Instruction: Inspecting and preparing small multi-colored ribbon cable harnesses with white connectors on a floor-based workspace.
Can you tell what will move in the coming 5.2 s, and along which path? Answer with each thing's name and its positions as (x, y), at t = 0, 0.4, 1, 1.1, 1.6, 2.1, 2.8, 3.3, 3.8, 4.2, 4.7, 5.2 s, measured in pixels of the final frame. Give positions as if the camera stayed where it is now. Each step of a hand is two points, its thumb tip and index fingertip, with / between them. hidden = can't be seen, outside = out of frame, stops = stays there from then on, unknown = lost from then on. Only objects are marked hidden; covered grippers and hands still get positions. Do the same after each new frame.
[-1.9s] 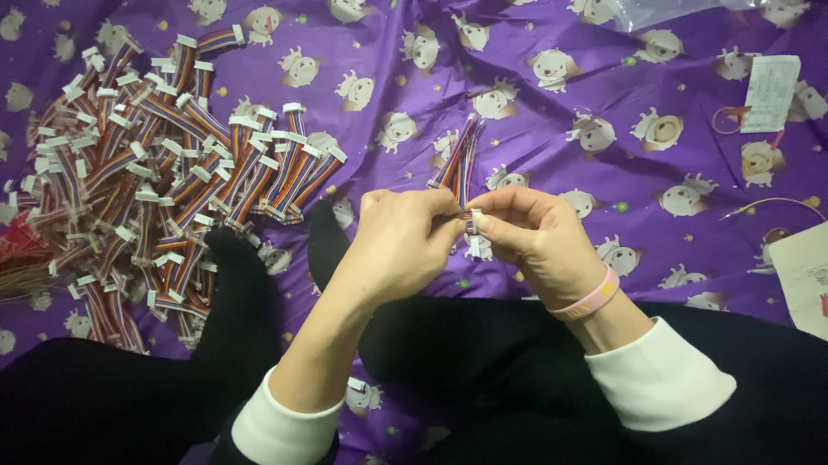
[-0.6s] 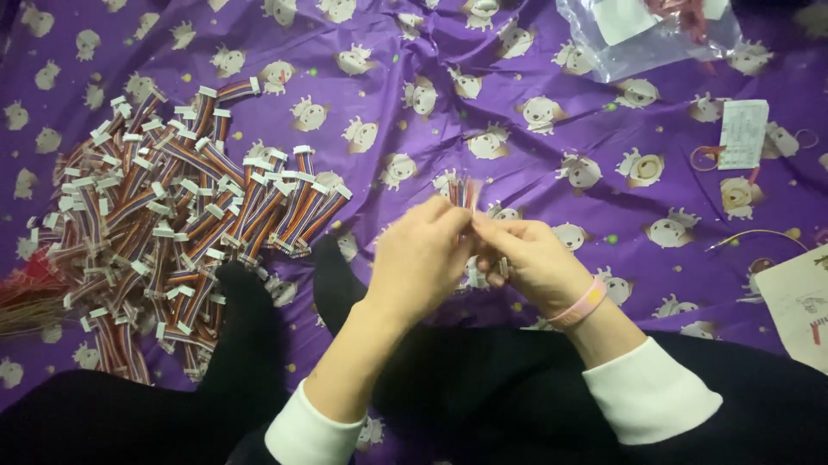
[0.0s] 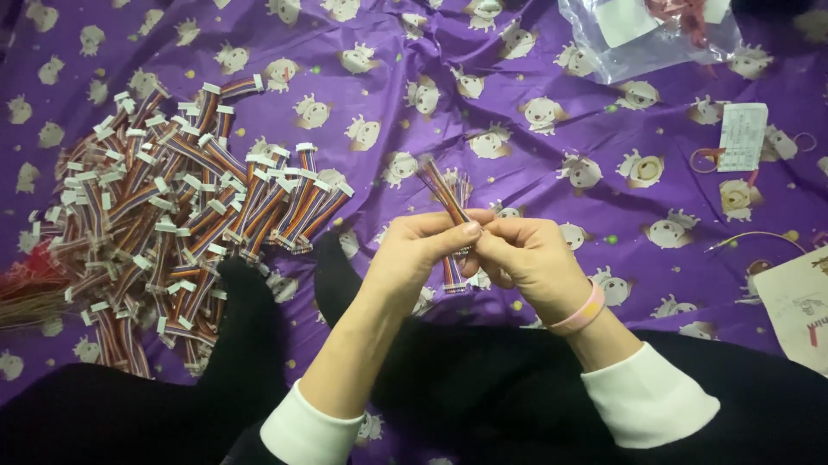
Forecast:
multi-colored ribbon cable: (448, 196) (447, 195) (454, 252) (474, 283) (462, 289) (456, 287) (444, 263) (439, 254) (428, 272) (425, 274) (420, 276) (419, 279)
small white plastic connector: hidden hidden hidden hidden hidden hidden (520, 251) (489, 213) (473, 259) stops
left hand: (474, 228)/(482, 229) (477, 224)/(485, 230) (454, 204)/(471, 203) (493, 245)/(503, 255) (489, 257)/(488, 272) (483, 251)/(489, 263) (468, 233)/(486, 231) (466, 222)/(478, 221) (458, 272)/(467, 270) (454, 267)/(464, 268) (451, 272)/(460, 273) (449, 273)/(456, 279)
right hand: (472, 232)/(465, 247) (479, 240)/(465, 248) (486, 226)/(489, 255) (497, 206)/(488, 232) (479, 229)/(473, 237) (462, 242)/(462, 245) (522, 225)/(496, 171) (504, 211)/(497, 197) (479, 260)/(479, 244) (477, 254)/(466, 241) (478, 257)/(471, 240) (479, 255)/(472, 239)

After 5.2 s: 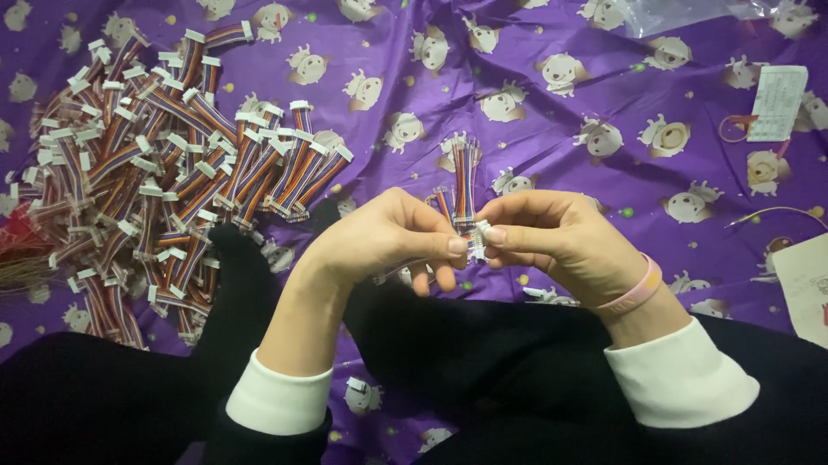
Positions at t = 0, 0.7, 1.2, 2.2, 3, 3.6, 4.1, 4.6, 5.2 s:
multi-colored ribbon cable: (424, 258) (424, 257) (435, 246) (450, 232) (444, 231) (444, 224) (441, 230) stops
small white plastic connector: (483, 234) (479, 235) (479, 234) (482, 224) (481, 218) (482, 213) (479, 217) (480, 219) (481, 225)
left hand: (457, 252)/(464, 258) (460, 249)/(459, 259) (466, 242)/(462, 257) (467, 210)/(463, 230) (470, 226)/(466, 246) (469, 222)/(464, 245) (468, 225)/(468, 244) (458, 228)/(462, 239) (459, 226)/(461, 240)
right hand: (490, 232)/(482, 214) (484, 238)/(477, 220) (480, 235)/(480, 218) (484, 221)/(481, 208) (490, 219)/(478, 203) (489, 217)/(480, 203) (478, 217)/(475, 203) (477, 219)/(474, 205) (481, 226)/(478, 214)

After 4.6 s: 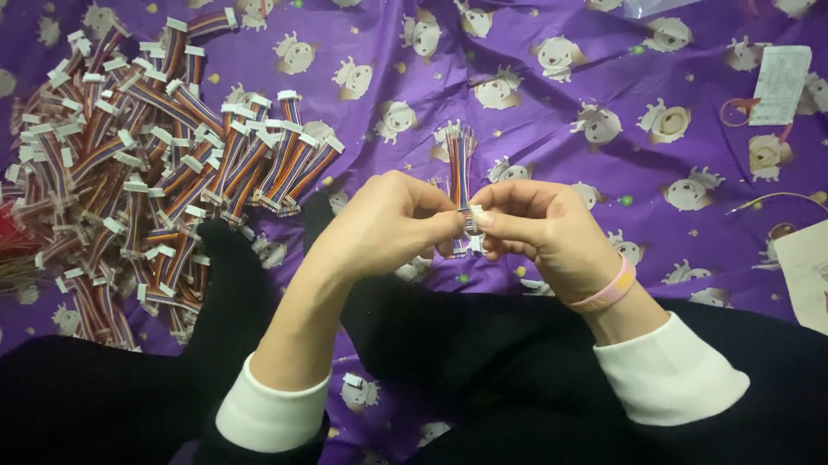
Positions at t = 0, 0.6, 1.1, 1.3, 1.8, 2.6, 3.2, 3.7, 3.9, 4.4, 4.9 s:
multi-colored ribbon cable: (440, 230) (440, 232) (440, 233) (442, 229) (458, 213) (452, 223) (245, 175) stops
multi-colored ribbon cable: (462, 168) (462, 168) (462, 168) (462, 168) (462, 168) (462, 168) (462, 168) (462, 168) (462, 168) (462, 168) (444, 172)
multi-colored ribbon cable: (457, 169) (457, 169) (457, 169) (457, 169) (457, 169) (457, 169) (457, 169) (457, 169) (457, 169) (457, 169) (434, 164)
small white plastic connector: (477, 217) (478, 222) (477, 228) (474, 221) (482, 215) (480, 220) (366, 189) (281, 165) stops
small white plastic connector: hidden hidden hidden hidden hidden hidden hidden (530, 284) (527, 265) (517, 209) (519, 194)
left hand: (454, 227)/(459, 238) (456, 225)/(458, 239) (456, 230)/(462, 241) (456, 227)/(463, 238) (458, 218)/(460, 217) (450, 225)/(466, 232) (375, 176)/(373, 167) (476, 226)/(462, 219) (484, 243)/(468, 241) (467, 206)/(447, 198) (459, 202)/(438, 199)
right hand: (474, 217)/(471, 202) (478, 224)/(475, 212) (474, 231)/(474, 218) (474, 224)/(471, 211) (481, 217)/(481, 198) (482, 220)/(479, 204) (523, 287)/(551, 271) (537, 266)/(542, 268) (523, 273)/(533, 267) (525, 201)/(521, 200) (532, 164)/(513, 179)

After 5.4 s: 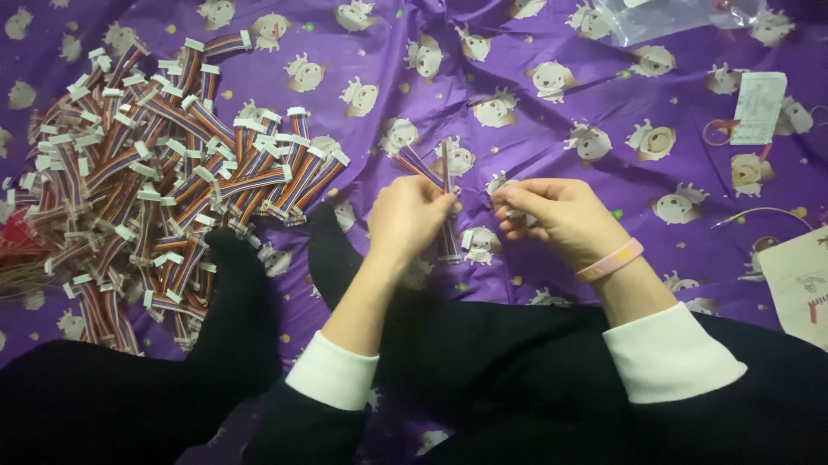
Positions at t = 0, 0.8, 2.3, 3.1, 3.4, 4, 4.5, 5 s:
multi-colored ribbon cable: (448, 174) (466, 176) (472, 261) (473, 228) (471, 224) (452, 238) stops
small white plastic connector: (497, 189) hidden hidden hidden (513, 214) (490, 216) (484, 215) (476, 221)
left hand: (452, 202)/(437, 214) (498, 198)/(499, 202) (496, 231)/(501, 236) (499, 208)/(506, 202) (493, 207)/(502, 197) (476, 228)/(487, 221) (474, 236)/(485, 227) (468, 235)/(480, 226)
right hand: (507, 189)/(499, 195) (484, 222)/(485, 227) (486, 200)/(473, 211) (503, 177)/(503, 184) (500, 190)/(492, 173) (490, 213)/(483, 179) (488, 212)/(480, 178) (483, 227)/(471, 211)

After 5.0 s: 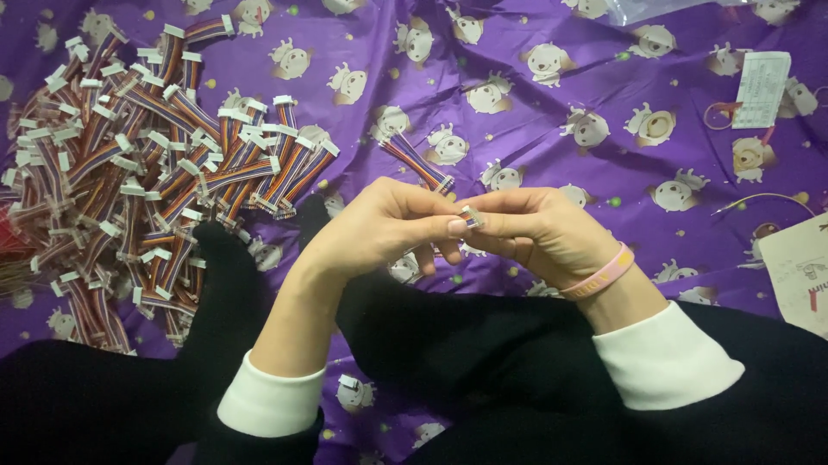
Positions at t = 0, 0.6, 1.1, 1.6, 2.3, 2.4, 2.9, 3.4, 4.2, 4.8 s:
left hand: (460, 230)/(472, 220) (455, 241)/(467, 238) (451, 240)/(461, 241) (451, 240)/(461, 239) (450, 242)/(452, 248) (450, 243)/(452, 249) (450, 241)/(449, 249) (455, 245)/(454, 253) (453, 246)/(450, 256) (461, 213)/(454, 230)

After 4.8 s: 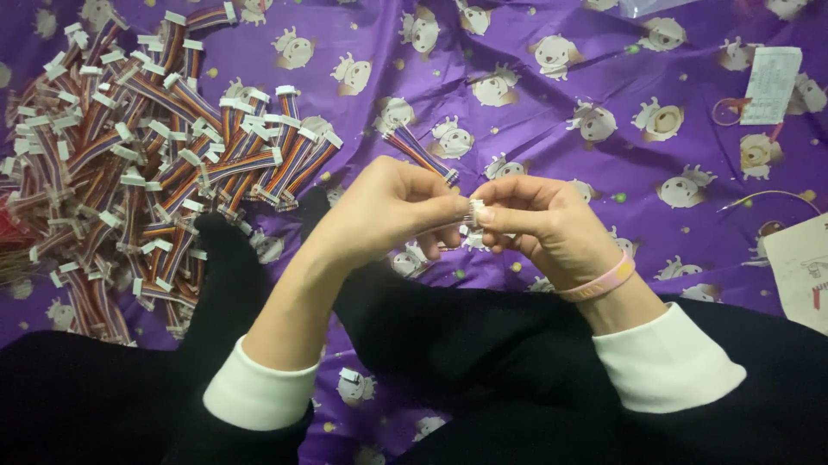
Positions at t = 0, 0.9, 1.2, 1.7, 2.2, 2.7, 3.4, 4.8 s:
multi-colored ribbon cable: (442, 222) (443, 224) (442, 225) (442, 230) (443, 232) (440, 232) (452, 208) hidden
left hand: (467, 207)/(460, 225) (455, 218)/(459, 233) (455, 216)/(456, 233) (451, 229)/(455, 246) (458, 228)/(459, 245) (453, 231)/(455, 248) (450, 213)/(452, 215) (364, 174)/(367, 157)
right hand: (479, 212)/(476, 194) (483, 212)/(478, 196) (479, 215)/(474, 198) (476, 218)/(473, 201) (473, 225)/(471, 206) (470, 229)/(468, 210) (476, 209)/(474, 189) (476, 240)/(464, 216)

